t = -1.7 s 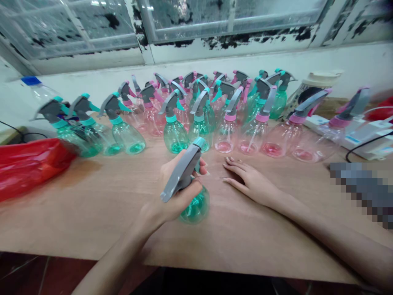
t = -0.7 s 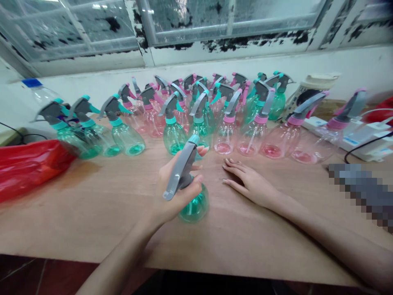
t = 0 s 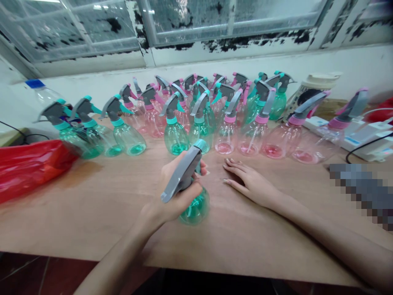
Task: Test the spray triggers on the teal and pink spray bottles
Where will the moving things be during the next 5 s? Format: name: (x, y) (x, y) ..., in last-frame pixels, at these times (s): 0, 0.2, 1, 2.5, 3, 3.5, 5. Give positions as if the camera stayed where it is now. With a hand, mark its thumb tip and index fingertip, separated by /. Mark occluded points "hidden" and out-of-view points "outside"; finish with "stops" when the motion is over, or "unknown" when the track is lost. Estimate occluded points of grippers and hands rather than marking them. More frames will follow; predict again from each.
teal spray bottle with grey trigger head: (190, 191) (190, 192) (191, 193) (148, 135) (146, 134) (151, 134) (151, 132)
teal spray bottle with grey trigger head: (175, 131) (175, 131) (175, 131) (162, 127) (159, 140) (166, 169) hidden
left hand: (199, 181)/(207, 168) (203, 178)/(210, 160) (199, 191)/(196, 175) (154, 129)/(149, 127) (145, 136)/(133, 122) (153, 131)/(143, 126) (202, 185)/(210, 153)
right hand: (225, 182)/(222, 167) (225, 182)/(221, 168) (225, 183)/(221, 168) (165, 135)/(174, 125) (163, 153)/(175, 138) (171, 174)/(184, 155) (231, 193)/(228, 170)

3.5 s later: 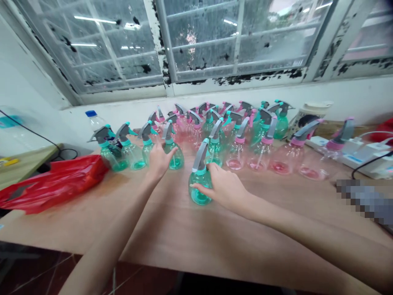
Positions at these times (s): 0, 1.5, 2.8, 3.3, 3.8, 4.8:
teal spray bottle with grey trigger head: (200, 178) (239, 217) (239, 190) (239, 189) (235, 193) (239, 192)
left hand: (176, 148)/(167, 143) (226, 191)/(230, 167) (228, 188)/(232, 163) (227, 191)/(230, 164) (224, 187)/(227, 172) (228, 185)/(229, 163)
right hand: (194, 184)/(204, 168) (246, 204)/(241, 183) stops

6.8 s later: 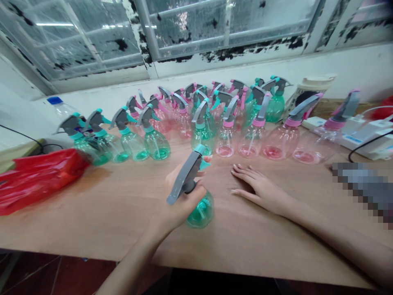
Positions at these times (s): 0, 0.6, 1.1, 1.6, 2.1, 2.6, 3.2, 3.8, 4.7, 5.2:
teal spray bottle with grey trigger head: (196, 194) (196, 192) (196, 190) (196, 192) (196, 191) (197, 193) (172, 162) (176, 143) (177, 136) (177, 136)
teal spray bottle with grey trigger head: (201, 134) (201, 134) (201, 134) (201, 134) (201, 134) (201, 134) (199, 136) (198, 141) (207, 169) (198, 216)
left hand: (204, 183)/(214, 164) (202, 182)/(208, 158) (202, 178)/(203, 152) (203, 175)/(205, 168) (212, 175)/(207, 152) (210, 192)/(203, 166) (179, 157)/(172, 152) (180, 135)/(174, 133) (164, 142)/(160, 131) (215, 201)/(200, 160)
right hand: (234, 192)/(230, 172) (234, 192)/(230, 173) (234, 192)/(230, 173) (234, 193)/(230, 173) (234, 193)/(230, 173) (232, 188)/(228, 173) (192, 135)/(205, 123) (194, 144)/(201, 137) (202, 175)/(215, 162) (195, 220)/(206, 189)

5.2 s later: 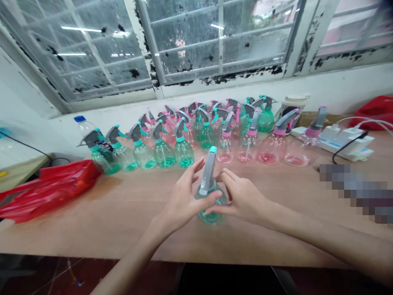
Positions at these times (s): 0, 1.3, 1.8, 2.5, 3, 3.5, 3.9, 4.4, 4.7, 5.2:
teal spray bottle with grey trigger head: (210, 194) (221, 165) (224, 161) (227, 159) (227, 160) (226, 162) (228, 160) (227, 159) (228, 159) (225, 164)
left hand: (220, 194)/(206, 162) (222, 171)/(225, 164) (223, 169)/(227, 159) (227, 170)/(235, 157) (227, 169)/(231, 158) (221, 167)/(222, 165) (224, 168)/(227, 156) (224, 168)/(226, 156) (223, 168)/(227, 157) (221, 174)/(224, 170)
right hand: (205, 211)/(212, 187) (234, 192)/(227, 180) stops

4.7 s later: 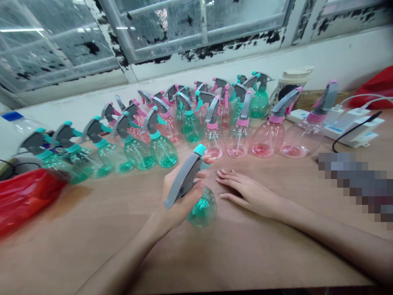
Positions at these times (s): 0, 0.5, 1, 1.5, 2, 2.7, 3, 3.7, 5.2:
teal spray bottle with grey trigger head: (196, 194) (195, 199) (197, 197) (197, 196) (196, 197) (196, 195) (196, 196) (197, 195) (178, 173)
left hand: (205, 179)/(209, 163) (201, 188)/(206, 180) (202, 185)/(208, 165) (203, 185)/(209, 163) (203, 185)/(209, 171) (202, 185)/(212, 165) (202, 183)/(210, 163) (201, 184)/(208, 173) (179, 164)/(175, 164)
right hand: (223, 197)/(215, 182) (223, 197)/(215, 182) (223, 197)/(215, 182) (223, 196)/(215, 182) (223, 197)/(215, 182) (223, 197)/(216, 182) (223, 197)/(216, 182) (223, 197)/(215, 182) (201, 136)/(213, 130)

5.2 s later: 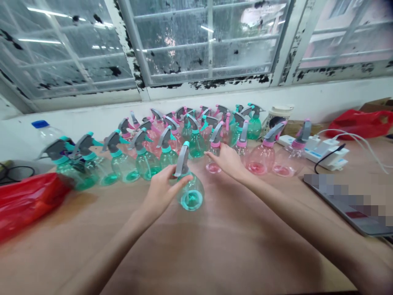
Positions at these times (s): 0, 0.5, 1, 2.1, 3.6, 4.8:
teal spray bottle with grey trigger head: (190, 184) (193, 163) (192, 157) (193, 153) stops
pink spray bottle with grey trigger head: (214, 153) (222, 172) (227, 180) (202, 243) (227, 187) (227, 185)
left hand: (192, 176)/(186, 175) (197, 157)/(191, 156) (195, 152)/(190, 143) (206, 201)/(211, 184) (223, 183)/(222, 179) (226, 182)/(228, 172)
right hand: (207, 152)/(217, 148) (214, 175)/(225, 172) (217, 185)/(226, 174) (225, 207)/(221, 192) (232, 203)/(224, 189) (233, 205)/(226, 189)

